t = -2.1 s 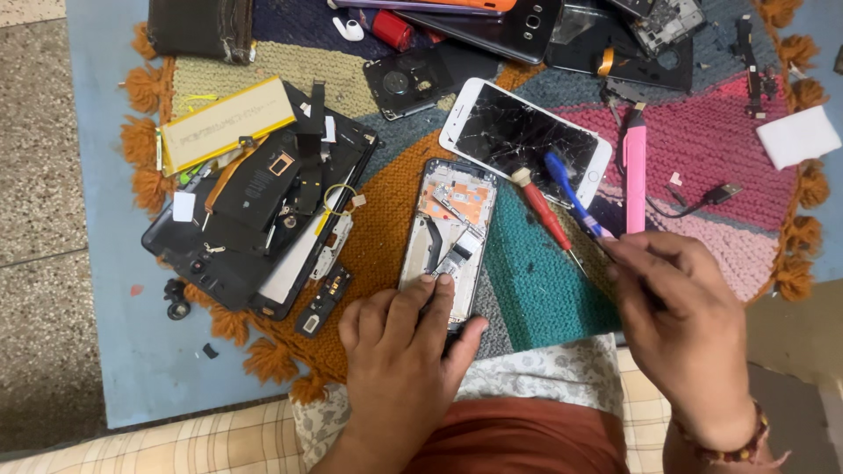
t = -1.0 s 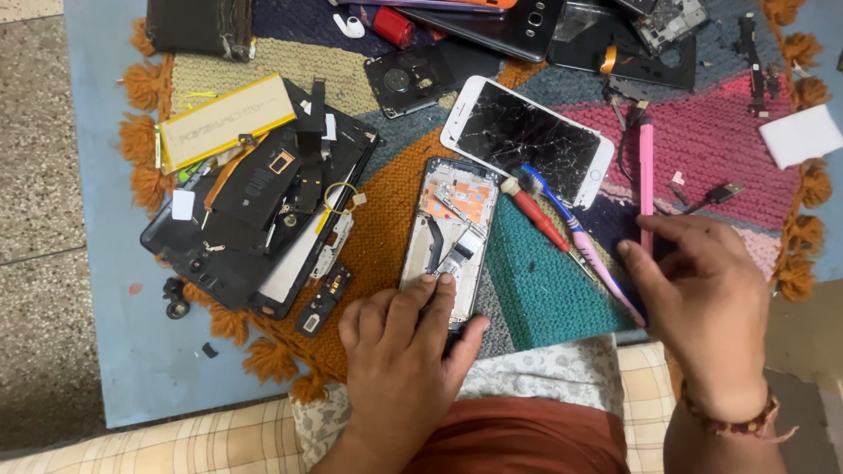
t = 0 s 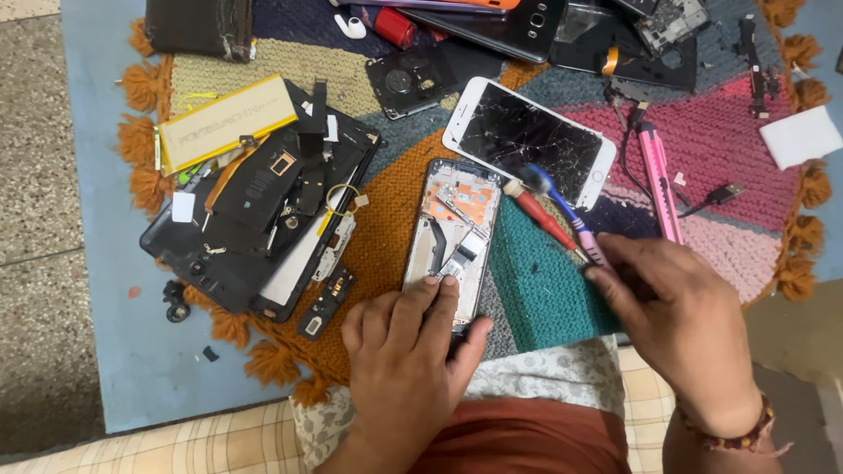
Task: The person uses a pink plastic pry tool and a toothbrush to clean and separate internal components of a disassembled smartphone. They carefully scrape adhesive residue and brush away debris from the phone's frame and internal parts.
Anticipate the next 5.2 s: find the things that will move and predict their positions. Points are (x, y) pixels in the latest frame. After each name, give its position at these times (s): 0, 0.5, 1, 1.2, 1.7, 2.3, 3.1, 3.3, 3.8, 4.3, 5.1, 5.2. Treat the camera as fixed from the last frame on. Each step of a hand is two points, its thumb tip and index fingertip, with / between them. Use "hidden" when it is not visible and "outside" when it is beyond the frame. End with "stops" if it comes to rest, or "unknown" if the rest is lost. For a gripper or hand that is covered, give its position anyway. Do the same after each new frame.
blue and pink toothbrush: (589, 245) (535, 307) (541, 304) (536, 301) (548, 292) (530, 309) (527, 292) (548, 308) (547, 305) (618, 231) (619, 199) (619, 199)
right hand: (592, 279)/(608, 238) (561, 339)/(536, 302) (552, 332)/(545, 288) (559, 332)/(544, 294) (573, 326)/(553, 286) (566, 337)/(541, 303) (564, 328)/(540, 297) (578, 339)/(551, 304) (587, 336)/(552, 299) (644, 262)/(642, 232) (486, 282)/(495, 246) (462, 282)/(472, 246)

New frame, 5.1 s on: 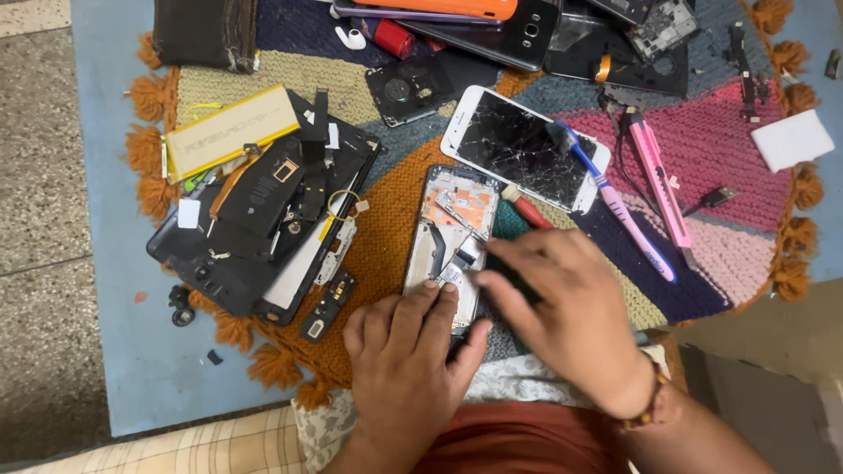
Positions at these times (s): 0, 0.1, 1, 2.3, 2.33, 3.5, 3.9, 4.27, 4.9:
right hand: (484, 283)/(493, 248) (461, 284)/(470, 249) (457, 266)/(457, 248) (455, 274)/(467, 251) (455, 273)/(467, 252) (455, 265)/(463, 256) (464, 284)/(465, 259) (463, 292)/(458, 268) (463, 302)/(455, 275)

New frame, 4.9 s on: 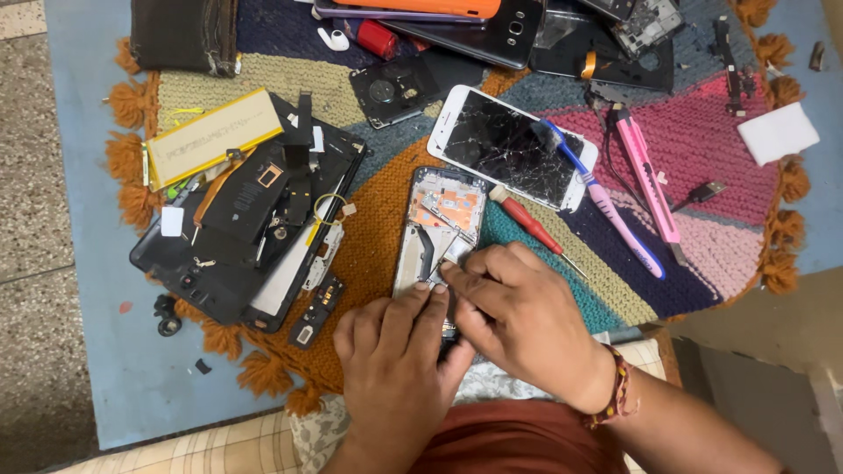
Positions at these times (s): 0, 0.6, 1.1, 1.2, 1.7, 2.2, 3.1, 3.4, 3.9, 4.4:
right hand: (454, 304)/(445, 276) (456, 282)/(473, 223) (445, 273)/(474, 215) (445, 269)/(473, 215) (447, 266)/(466, 230) (457, 258)/(464, 229) (448, 268)/(462, 232) (450, 266)/(465, 234) (440, 274)/(463, 234) (442, 261)/(462, 234)

